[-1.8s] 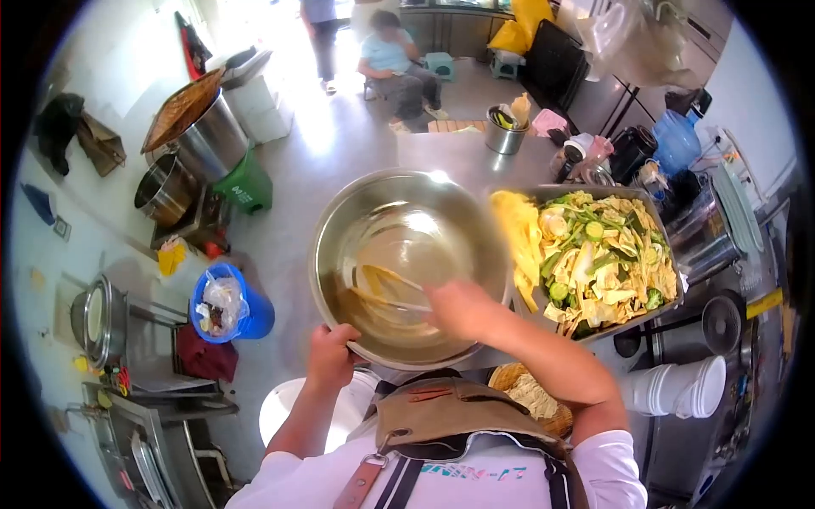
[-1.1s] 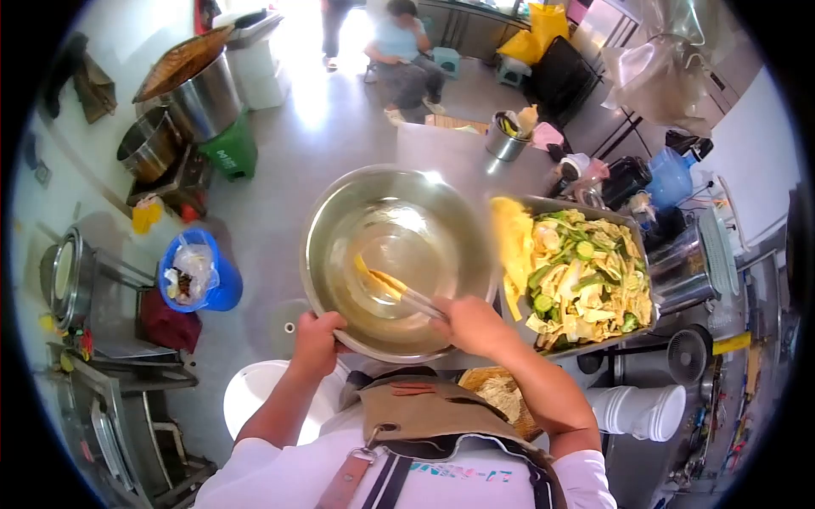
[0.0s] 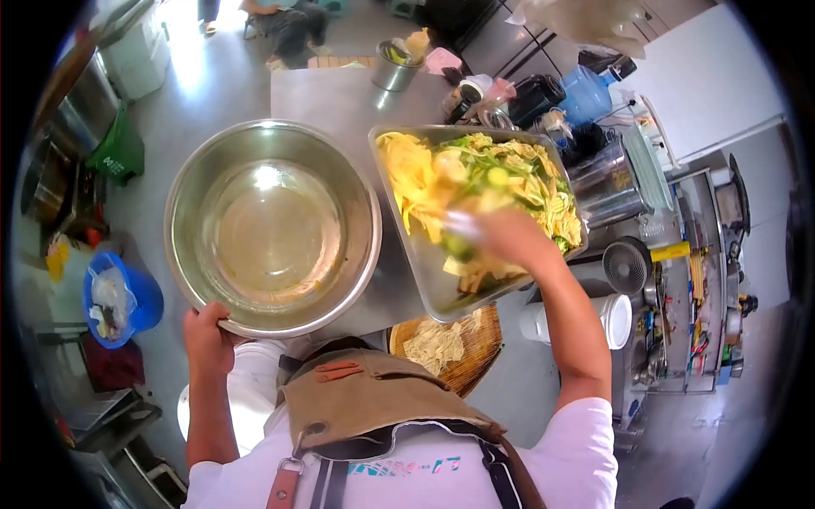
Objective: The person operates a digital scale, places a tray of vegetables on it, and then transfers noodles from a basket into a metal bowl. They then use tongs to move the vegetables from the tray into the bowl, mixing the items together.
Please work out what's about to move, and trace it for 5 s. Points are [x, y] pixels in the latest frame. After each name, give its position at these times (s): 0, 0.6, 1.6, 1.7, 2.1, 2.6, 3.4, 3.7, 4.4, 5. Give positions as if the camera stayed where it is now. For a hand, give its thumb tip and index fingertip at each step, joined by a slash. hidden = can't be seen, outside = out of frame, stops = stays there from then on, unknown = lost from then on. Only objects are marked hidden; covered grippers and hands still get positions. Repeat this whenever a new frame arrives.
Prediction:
large stainless steel bowl: [273, 229] [286, 251] [355, 381] [352, 378] [340, 377] [342, 372] [358, 375] [380, 375] [438, 382] [450, 372]
yellow-tipped metal tongs: [456, 223] [479, 187] [479, 336] [481, 337] [464, 371] [448, 367] [438, 361] [439, 361] [471, 371] [533, 403]
bunch of thin pale noodles: [434, 345] [434, 345] [434, 345] [434, 345] [445, 349] [437, 346] [434, 336] [437, 335] [464, 346] [535, 370]
left hand: [220, 310]/[219, 295] [226, 319]/[225, 308] [345, 467]/[341, 456] [344, 464]/[339, 451] [328, 464]/[323, 451] [322, 460]/[322, 451] [341, 455]/[337, 443] [364, 450]/[359, 437] [413, 422]/[406, 416] [427, 391]/[415, 384]
right hand: [481, 240]/[484, 233] [518, 213]/[520, 196] [478, 351]/[485, 347] [480, 352]/[486, 346] [468, 384]/[475, 372] [454, 382]/[466, 369] [436, 376]/[445, 368] [436, 371]/[444, 364] [470, 385]/[466, 385] [533, 421]/[526, 411]

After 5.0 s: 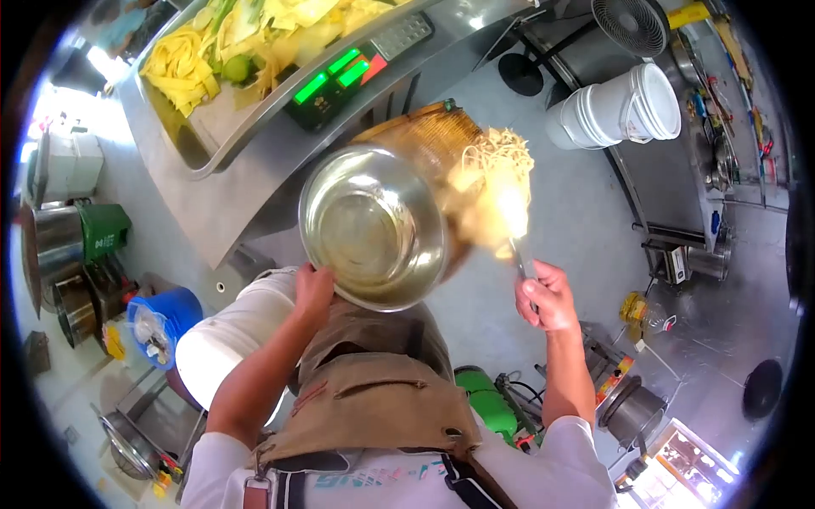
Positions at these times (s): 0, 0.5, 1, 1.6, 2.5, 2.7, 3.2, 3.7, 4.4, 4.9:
large stainless steel bowl: [373, 228] [360, 236] [333, 271] [330, 268] [336, 265] [340, 262] [356, 256] [364, 333] [366, 379] [341, 409]
yellow-tipped metal tongs: [514, 244] [431, 265] [445, 210] [446, 214] [436, 235] [456, 231] [440, 291] [465, 369] [476, 435] [424, 376]
bunch of thin pale noodles: [493, 181] [370, 225] [351, 253] [348, 246] [353, 247] [359, 244] [362, 243] [398, 299] [373, 349] [362, 404]
left hand: [334, 269]/[331, 263] [314, 286]/[315, 276] [284, 333]/[279, 322] [282, 333]/[281, 323] [289, 330]/[287, 321] [293, 322]/[293, 315] [306, 319]/[309, 305] [318, 381]/[323, 358] [338, 431]/[337, 418] [309, 453]/[306, 435]
right hand: [521, 282]/[507, 263] [460, 296]/[465, 275] [450, 234]/[461, 220] [465, 242]/[466, 215] [445, 253]/[443, 246] [470, 260]/[466, 249] [466, 328]/[477, 296] [498, 403]/[514, 368] [519, 450]/[527, 430] [468, 393]/[468, 381]

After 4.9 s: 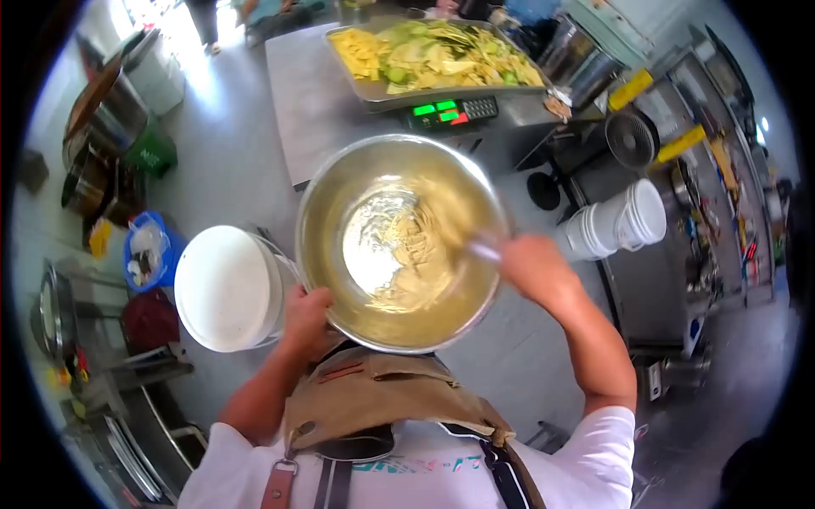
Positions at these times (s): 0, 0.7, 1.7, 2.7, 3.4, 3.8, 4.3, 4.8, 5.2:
large stainless steel bowl: [401, 243] [289, 185] [266, 100] [266, 75] [278, 39] [294, 18] [285, 20] [265, 32] [270, 32]
yellow-tipped metal tongs: [469, 239] [341, 203] [338, 44] outside [400, 17] [344, 51] [385, 15] [434, 11] [419, 35]
bunch of thin pale noodles: [415, 252] [263, 184] [259, 30] outside [288, 66] [276, 15] outside outside [326, 3]
left hand: [333, 296]/[338, 282] [243, 249]/[251, 236] [221, 162]/[228, 157] [218, 123]/[217, 126] [229, 87]/[228, 87] [248, 63]/[252, 59] [239, 69]/[241, 66] [226, 75]/[227, 76] [230, 77]/[229, 77]
right hand: [496, 260]/[497, 254] [377, 211]/[384, 182] [373, 53]/[364, 61] outside [422, 29]/[431, 23] [371, 53]/[382, 47] [402, 24]/[408, 18] [445, 27]/[451, 33] [432, 48]/[447, 49]

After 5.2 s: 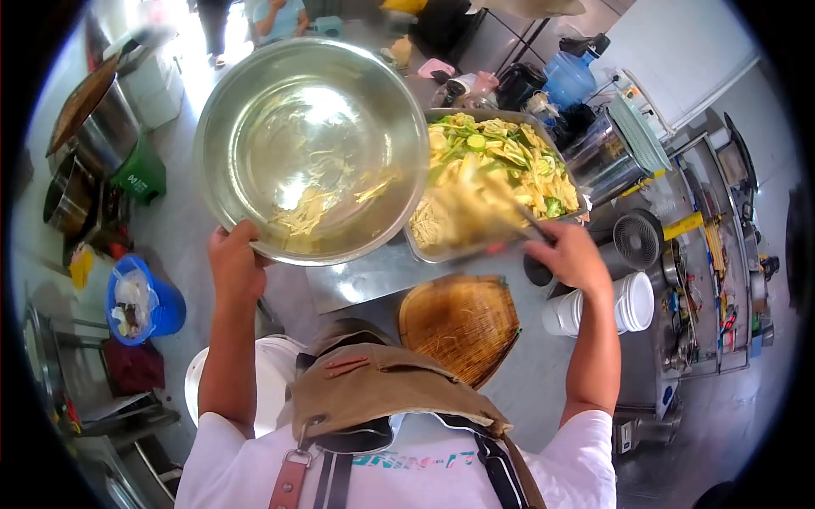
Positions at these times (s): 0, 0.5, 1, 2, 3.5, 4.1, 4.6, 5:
large stainless steel bowl: [312, 151] [346, 150] [315, 157] [358, 172] [325, 170] [298, 172] [276, 204] [297, 234]
yellow-tipped metal tongs: [512, 213] [451, 194] [496, 222] [367, 127] [384, 199] [436, 185] [485, 237] [587, 261]
left hand: [256, 226]/[252, 215] [277, 225]/[277, 211] [257, 235]/[250, 222] [289, 251]/[293, 233] [270, 250]/[271, 232] [249, 250]/[248, 237] [233, 273]/[228, 271] [253, 305]/[249, 306]
right hand: [527, 248]/[537, 241] [506, 213]/[509, 214] [536, 244]/[539, 234] [409, 161]/[413, 149] [434, 226]/[441, 210] [476, 230]/[465, 220] [517, 262]/[520, 255] [584, 304]/[572, 297]

